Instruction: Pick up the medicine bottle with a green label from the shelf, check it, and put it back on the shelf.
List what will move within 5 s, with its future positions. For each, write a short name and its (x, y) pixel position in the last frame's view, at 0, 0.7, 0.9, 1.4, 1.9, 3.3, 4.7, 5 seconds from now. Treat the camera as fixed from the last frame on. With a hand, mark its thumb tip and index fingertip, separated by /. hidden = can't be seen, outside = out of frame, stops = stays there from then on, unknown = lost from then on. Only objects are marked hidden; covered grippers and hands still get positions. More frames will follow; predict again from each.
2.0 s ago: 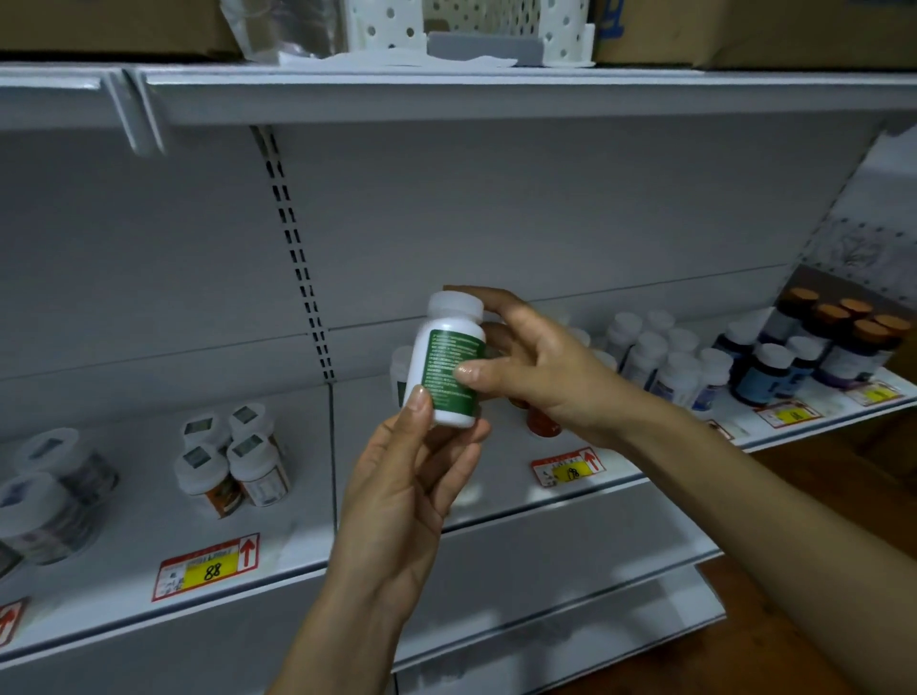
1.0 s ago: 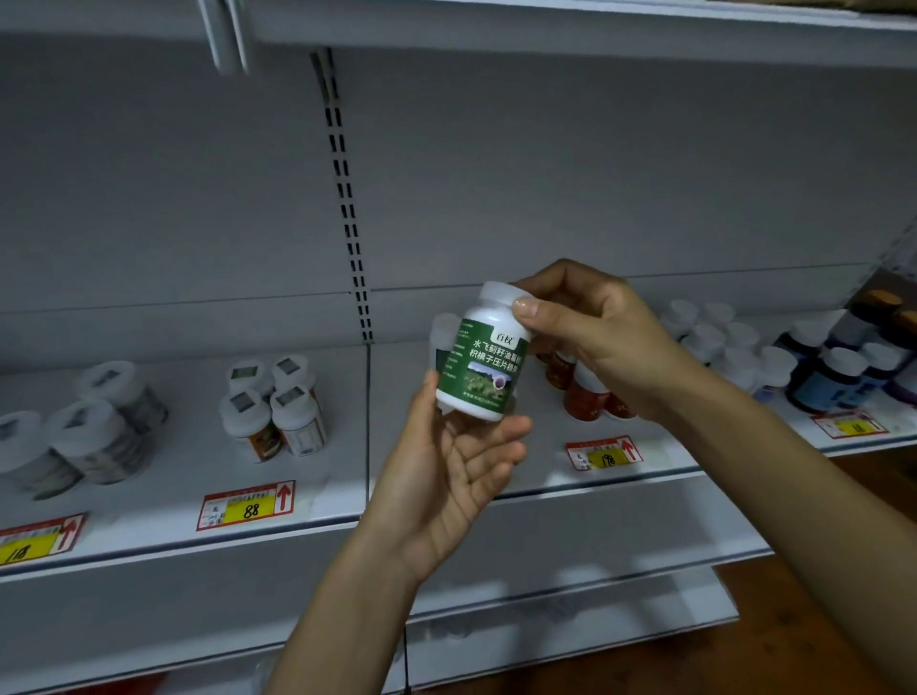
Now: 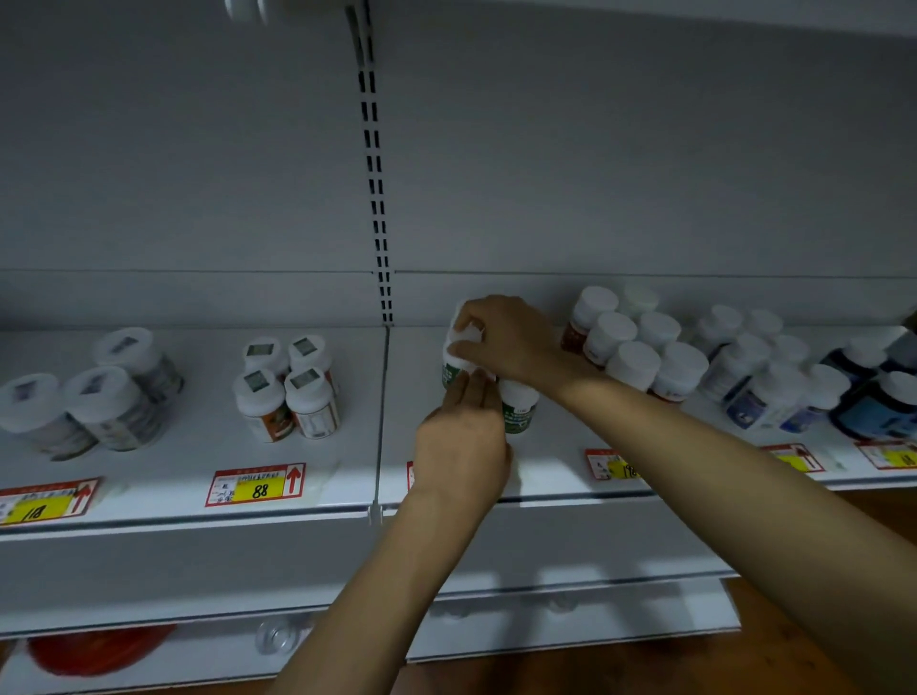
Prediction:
white bottle with green label: (463, 314) (465, 279) (501, 261) (588, 425) (529, 431) (578, 463) (504, 382) (477, 385)
left hand: (483, 479)/(480, 411) (478, 468)/(481, 420) (511, 429)/(498, 357) (524, 430)/(540, 404) (482, 432)/(524, 415) (508, 449)/(580, 466) (503, 437)/(476, 385) (469, 426)/(433, 383)
right hand: (452, 345)/(457, 329) (464, 285)/(473, 250) (518, 225)/(516, 195) (563, 346)/(562, 309) (495, 444)/(532, 297) (542, 422)/(565, 337) (543, 336)/(520, 305) (523, 364)/(513, 325)

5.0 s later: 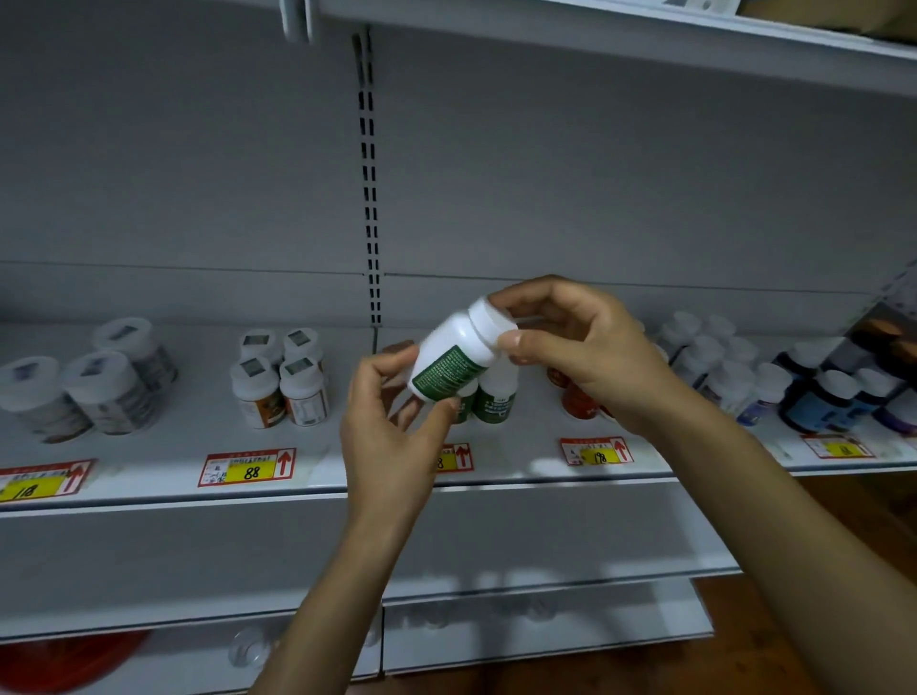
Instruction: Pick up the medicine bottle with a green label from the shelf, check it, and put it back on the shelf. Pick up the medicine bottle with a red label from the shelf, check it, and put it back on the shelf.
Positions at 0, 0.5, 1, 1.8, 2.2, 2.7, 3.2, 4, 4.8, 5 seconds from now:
white bottle with green label: (461, 353) (476, 349) (495, 308) (445, 320) stops
white bottle with red label: (638, 379) (638, 379) (638, 379) (638, 379) (638, 379) (638, 379) (658, 382) (863, 325) outside outside
left hand: (453, 398)/(423, 355) (492, 398)/(458, 355) (470, 329)/(482, 354) (479, 429)/(465, 415) (558, 379)/(542, 364) (683, 422)/(670, 415) (688, 445)/(670, 422) (876, 364)/(809, 338) outside/(898, 388) (874, 387)/(872, 385)
right hand: (502, 338)/(493, 303) (485, 321)/(480, 285) (492, 257)/(491, 267) (439, 301)/(456, 324) (626, 316)/(622, 300) (626, 393)/(638, 343) (641, 391)/(647, 342) (891, 312)/(810, 312) (911, 365)/(867, 339) (907, 394)/(897, 331)

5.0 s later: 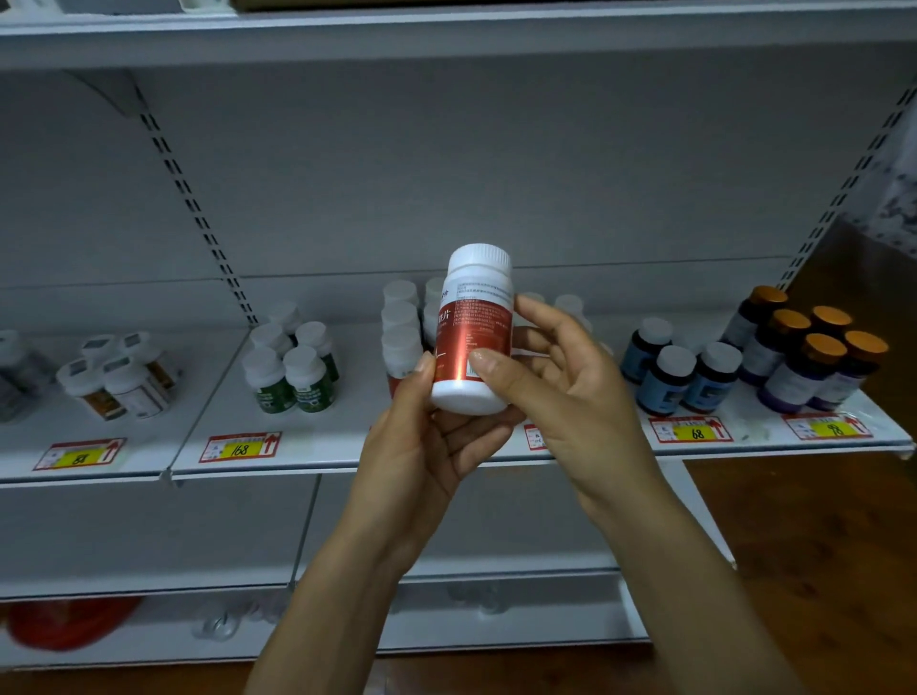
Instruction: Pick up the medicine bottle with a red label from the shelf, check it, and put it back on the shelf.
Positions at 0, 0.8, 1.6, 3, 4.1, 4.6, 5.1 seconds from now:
white bottle with red label: (474, 330) (438, 308) (456, 324) (457, 313) (455, 359) (472, 390) (453, 361)
left hand: (437, 358)/(490, 358) (404, 363)/(404, 314) (418, 360)/(404, 294) (447, 297)/(450, 303) (487, 341)/(436, 334) (436, 384)/(443, 369) (411, 378)/(376, 345)
right hand: (473, 364)/(500, 298) (438, 378)/(438, 320) (453, 394)/(487, 337) (476, 358)/(481, 322) (458, 382)/(467, 342) (460, 429)/(476, 372) (433, 383)/(457, 371)

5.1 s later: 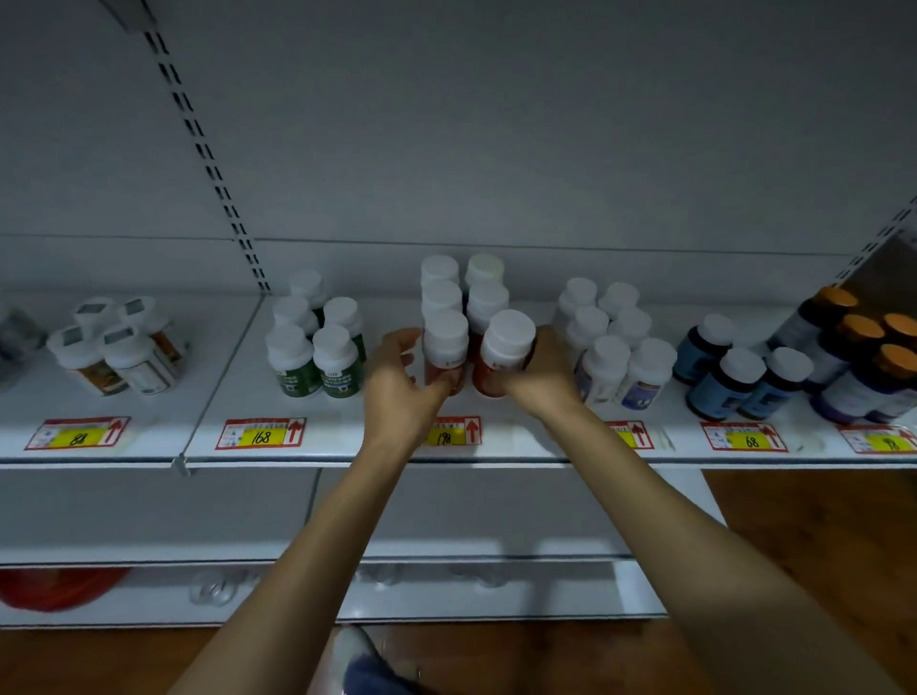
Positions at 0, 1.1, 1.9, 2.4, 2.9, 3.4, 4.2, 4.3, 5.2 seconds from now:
white bottle with red label: (446, 350) (522, 362) (602, 389) (590, 379) (596, 347) (598, 363) (584, 351) (586, 343) (607, 382)
left hand: (459, 370)/(418, 330) (522, 346)/(521, 322) (667, 446)/(612, 375) (648, 433)/(601, 360) (559, 350)/(566, 309) (582, 340)/(595, 358) (569, 332)/(564, 321) (530, 322)/(564, 313) (578, 372)/(591, 393)
right hand: (478, 375)/(504, 362) (476, 431)/(532, 376) (549, 453)/(637, 397) (545, 439)/(625, 388) (569, 408)/(593, 374) (620, 393)/(551, 407) (562, 419)/(622, 346) (575, 406)/(614, 341) (655, 381)/(579, 446)

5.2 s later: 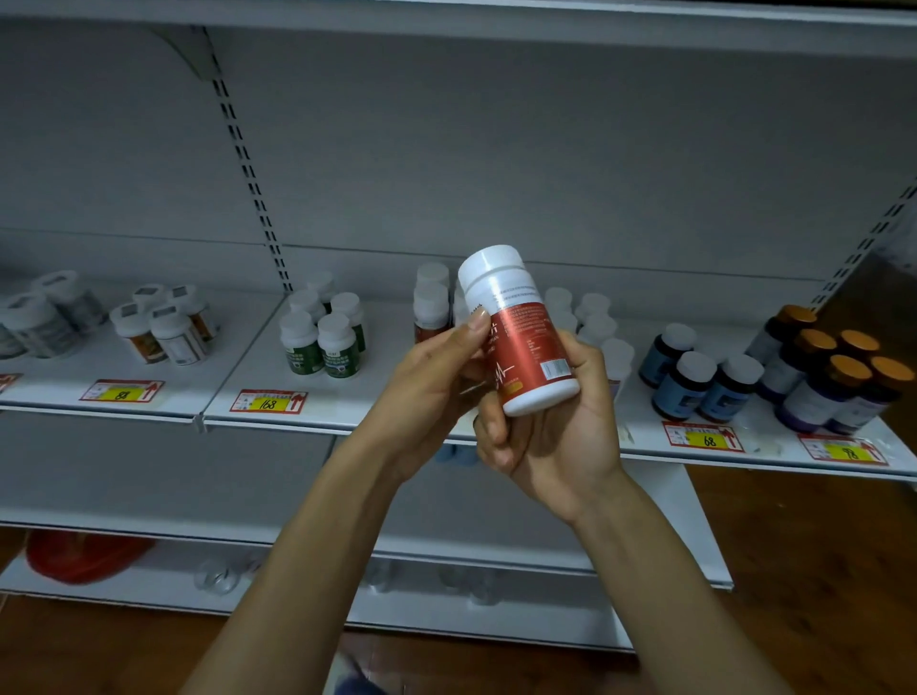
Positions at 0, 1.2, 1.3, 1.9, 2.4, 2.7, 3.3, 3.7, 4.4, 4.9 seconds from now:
white bottle with red label: (517, 331) (468, 336) (469, 340) (421, 349) (423, 344) stops
white bottle with red label: hidden hidden hidden (466, 302) (466, 302) (461, 301) (504, 239) (547, 306) (563, 320) (580, 358)
left hand: (489, 318)/(521, 353) (465, 312)/(456, 326) (442, 313)/(451, 339) (452, 366)/(416, 333) (442, 375)/(409, 350) (446, 362)/(406, 313) (520, 292)/(491, 243) (534, 318)/(566, 330) (520, 324)/(559, 336) (557, 379)/(562, 378)
right hand: (549, 328)/(478, 364) (475, 384)/(460, 379) (485, 373)/(459, 395) (443, 387)/(436, 361) (455, 288)/(480, 286) (456, 297)/(474, 289) (515, 157)/(521, 166) (574, 254)/(560, 240) (551, 311)/(615, 237) (629, 289)/(631, 288)

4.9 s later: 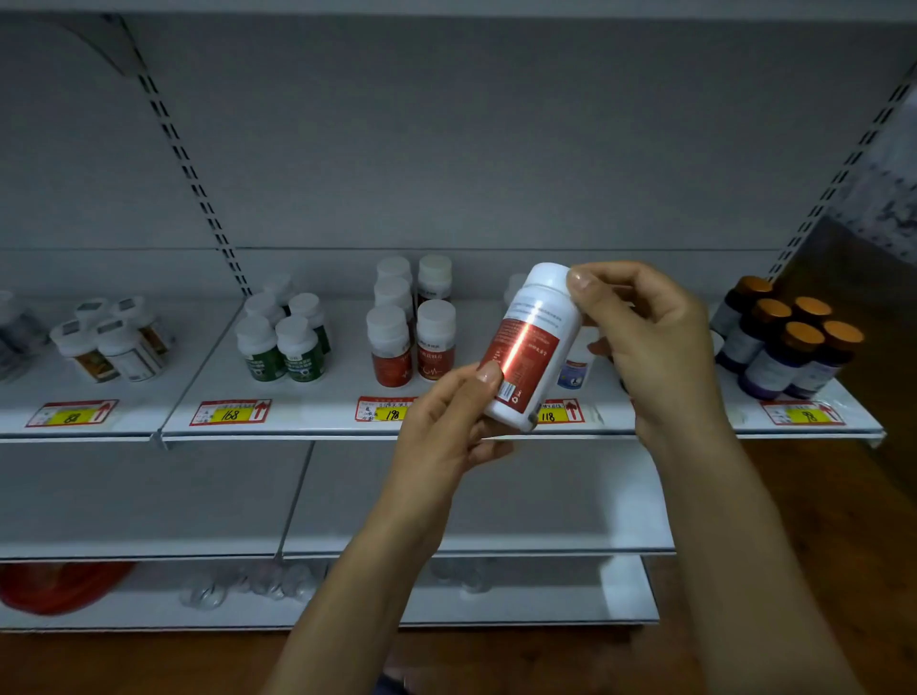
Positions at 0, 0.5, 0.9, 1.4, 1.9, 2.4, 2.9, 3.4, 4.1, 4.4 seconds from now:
white bottle with red label: (532, 345) (510, 318) (483, 293) (511, 306) (516, 309) (483, 298) (507, 277) (497, 294) (420, 269) (426, 225)
left hand: (508, 368)/(517, 366) (479, 347)/(510, 346) (449, 339)/(461, 309) (462, 351)/(464, 323) (506, 303)/(538, 367) (518, 317)/(487, 309) (464, 302)/(478, 299) (495, 324)/(495, 301) (400, 275)/(416, 271) (375, 283)/(393, 274)
right hand: (576, 272)/(577, 271) (496, 341)/(556, 242) (485, 356)/(511, 292) (519, 347)/(505, 326) (551, 330)/(488, 344) (548, 335)/(554, 304) (516, 330)/(529, 290) (536, 337)/(496, 316) (443, 208)/(440, 199) (426, 198)/(447, 153)

